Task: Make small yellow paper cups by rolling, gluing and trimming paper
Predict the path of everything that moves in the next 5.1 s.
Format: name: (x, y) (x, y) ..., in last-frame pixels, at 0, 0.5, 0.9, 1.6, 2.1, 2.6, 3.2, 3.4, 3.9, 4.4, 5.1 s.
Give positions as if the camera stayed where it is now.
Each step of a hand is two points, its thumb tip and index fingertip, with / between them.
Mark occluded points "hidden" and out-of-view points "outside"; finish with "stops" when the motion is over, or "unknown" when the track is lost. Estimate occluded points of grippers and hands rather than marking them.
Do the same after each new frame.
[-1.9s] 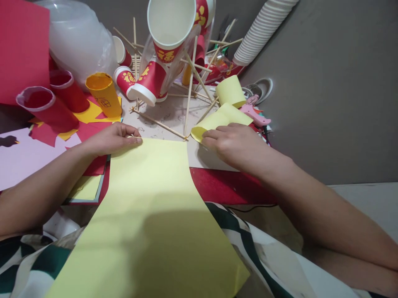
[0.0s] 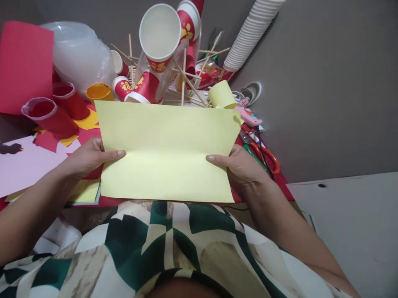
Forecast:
large yellow paper sheet: (167, 154) (168, 170) (173, 168) (172, 160) (173, 159) (177, 159) (177, 160) (175, 159) (178, 160) stops
left hand: (127, 154)/(128, 147) (125, 151)/(124, 149) (120, 146)/(123, 149) (180, 184)/(192, 164) (182, 182)/(192, 166) (186, 180)/(192, 166) (183, 175)/(193, 166) (184, 176)/(193, 168) (187, 178)/(197, 169) (188, 183)/(196, 168) (189, 182)/(195, 172)
right hand: (206, 157)/(204, 146) (209, 158)/(210, 154) (208, 159)/(209, 158) (212, 160)/(209, 153) (226, 172)/(217, 170) (226, 174)/(220, 169) (230, 179)/(227, 176) (229, 181)/(226, 180) (233, 178)/(229, 179) stops

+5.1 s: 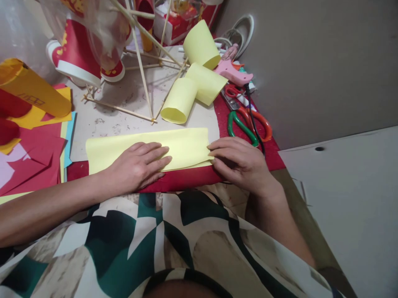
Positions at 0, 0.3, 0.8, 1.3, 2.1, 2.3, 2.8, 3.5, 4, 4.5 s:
large yellow paper sheet: (150, 149) (150, 149) (150, 148) (150, 65) (125, 116) (124, 116) (128, 150) (129, 138) (130, 120) (128, 149)
left hand: (163, 172)/(170, 159) (163, 172)/(171, 161) (152, 160)/(159, 152) (14, 81)/(44, 118) (53, 112)/(71, 110) (53, 111)/(69, 103) (66, 106)/(62, 107) (77, 104)/(84, 101) (87, 114)/(87, 102) unknown
right hand: (213, 159)/(208, 159) (213, 158)/(209, 159) (220, 152)/(217, 142) (200, 126)/(194, 104) (177, 85)/(175, 74) (176, 87)/(176, 73) (180, 98)/(181, 96) (176, 93)/(176, 74) (168, 102)/(168, 93) (167, 108)/(171, 109)

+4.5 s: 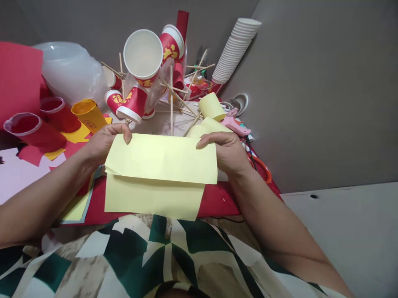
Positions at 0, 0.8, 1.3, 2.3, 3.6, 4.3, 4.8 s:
large yellow paper sheet: (160, 170) (164, 162) (165, 166) (157, 167) (150, 177) stops
right hand: (196, 146)/(198, 146) (212, 149)/(197, 151) (218, 137)/(197, 128) (185, 152)/(192, 123) (196, 198)/(176, 182) (171, 225)/(166, 197) (166, 222)/(163, 194)

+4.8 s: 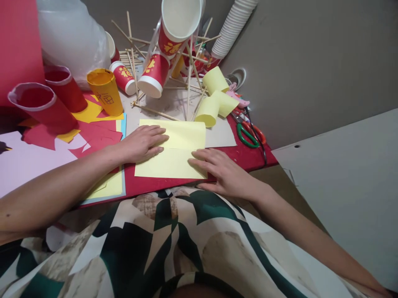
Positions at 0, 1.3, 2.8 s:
large yellow paper sheet: (172, 149) (175, 137) (175, 136)
left hand: (162, 148)/(168, 138) (165, 137)/(167, 139) unknown
right hand: (197, 184)/(190, 161) (204, 145)/(208, 151) (205, 133)/(205, 131)

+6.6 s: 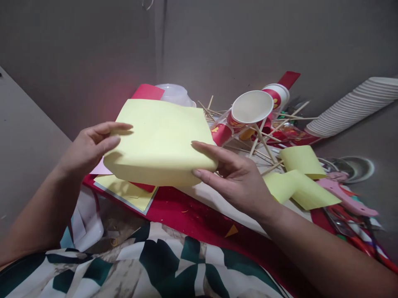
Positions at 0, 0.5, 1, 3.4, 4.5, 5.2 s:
large yellow paper sheet: (162, 142) (159, 167) (153, 187) (182, 156) stops
rolled yellow paper tube: (302, 161) (302, 161) (302, 161) (302, 161) (346, 182) (318, 189)
left hand: (124, 138)/(128, 129) (116, 191)/(125, 166) (116, 156)/(113, 164) (258, 181)/(265, 180) (277, 180)/(289, 155) (294, 182)/(289, 179)
right hand: (193, 171)/(191, 143) (209, 191)/(196, 180) (183, 170)/(185, 177) outside (329, 174)/(319, 180) (397, 189)/(397, 179)

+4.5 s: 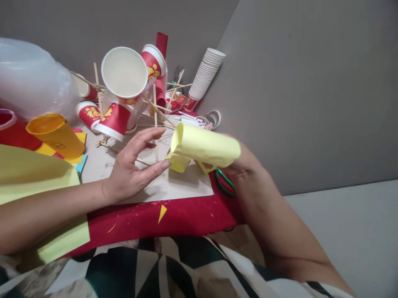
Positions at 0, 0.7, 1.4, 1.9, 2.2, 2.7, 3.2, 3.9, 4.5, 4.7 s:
rolled yellow paper tube: (205, 145) (190, 165) (177, 176) (173, 178) (175, 181) (177, 181) (177, 177) (173, 175) stops
left hand: (168, 164)/(168, 136) (175, 166)/(173, 162) (176, 172)/(174, 172) (169, 167)/(173, 174) (170, 167)/(173, 174) (174, 167)/(171, 173) (170, 165)/(169, 171) (174, 172)/(169, 180) (176, 175)/(173, 182) (175, 172)/(169, 182)
right hand: (197, 141)/(195, 145) (224, 144)/(223, 136) (176, 172)/(176, 168) (174, 168)/(173, 169) (177, 167)/(175, 173) (179, 165)/(179, 173) (180, 160)/(180, 169) (174, 164)/(183, 173) (176, 166)/(175, 172) (176, 164)/(175, 171)

